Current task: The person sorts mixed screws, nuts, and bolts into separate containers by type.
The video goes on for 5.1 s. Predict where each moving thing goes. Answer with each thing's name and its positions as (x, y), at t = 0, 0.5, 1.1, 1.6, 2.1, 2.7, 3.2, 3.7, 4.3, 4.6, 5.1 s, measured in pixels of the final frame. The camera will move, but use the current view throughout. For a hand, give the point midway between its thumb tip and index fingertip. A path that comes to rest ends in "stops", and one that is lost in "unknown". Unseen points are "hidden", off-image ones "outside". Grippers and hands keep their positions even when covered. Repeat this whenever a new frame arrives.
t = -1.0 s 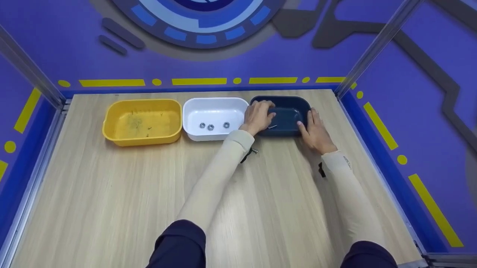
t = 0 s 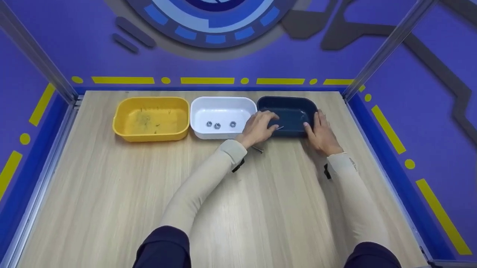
silver bolt: (258, 150) (258, 150) (259, 150) (259, 150) (256, 152) (257, 153) (262, 149) (266, 143) (277, 135) (284, 131) (286, 118)
left hand: (280, 125) (278, 134) (273, 146) (263, 153) (260, 156) (259, 156) (264, 153) (269, 147) (278, 139) (286, 135) (288, 121)

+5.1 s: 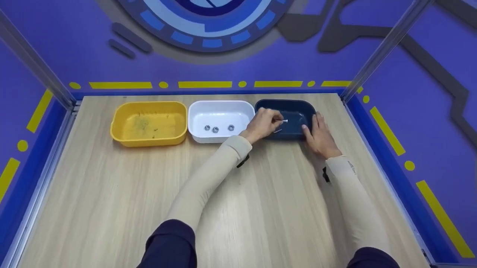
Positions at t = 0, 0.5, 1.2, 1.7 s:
left hand: (286, 124) (288, 114) (290, 112) (286, 110)

